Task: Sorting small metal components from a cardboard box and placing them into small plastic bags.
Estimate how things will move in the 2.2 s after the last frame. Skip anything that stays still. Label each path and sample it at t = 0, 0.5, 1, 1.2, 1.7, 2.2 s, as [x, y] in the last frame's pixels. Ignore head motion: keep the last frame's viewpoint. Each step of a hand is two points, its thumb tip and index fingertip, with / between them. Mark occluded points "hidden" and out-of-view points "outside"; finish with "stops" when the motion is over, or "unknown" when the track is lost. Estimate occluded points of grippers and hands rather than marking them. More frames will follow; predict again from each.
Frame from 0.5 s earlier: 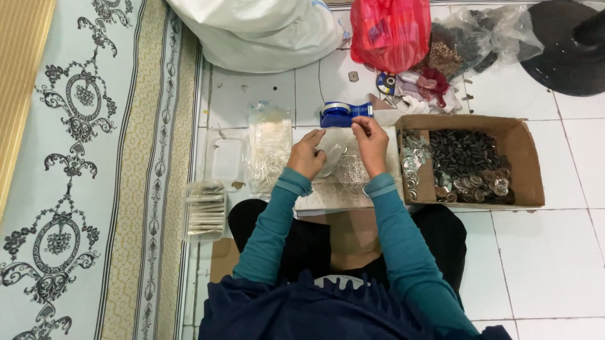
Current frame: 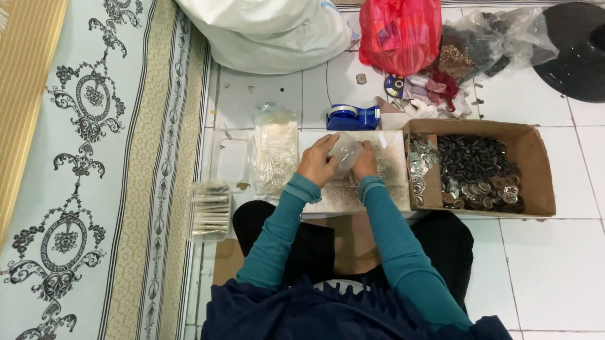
small clear plastic container: [345, 153] [347, 153] [342, 155] [344, 154] [339, 164] [339, 165]
right hand: [351, 138]/[357, 141] [347, 152]/[359, 141] [349, 153]/[356, 143] [362, 150]/[364, 143] [351, 149]/[348, 141] [341, 172]/[343, 164]

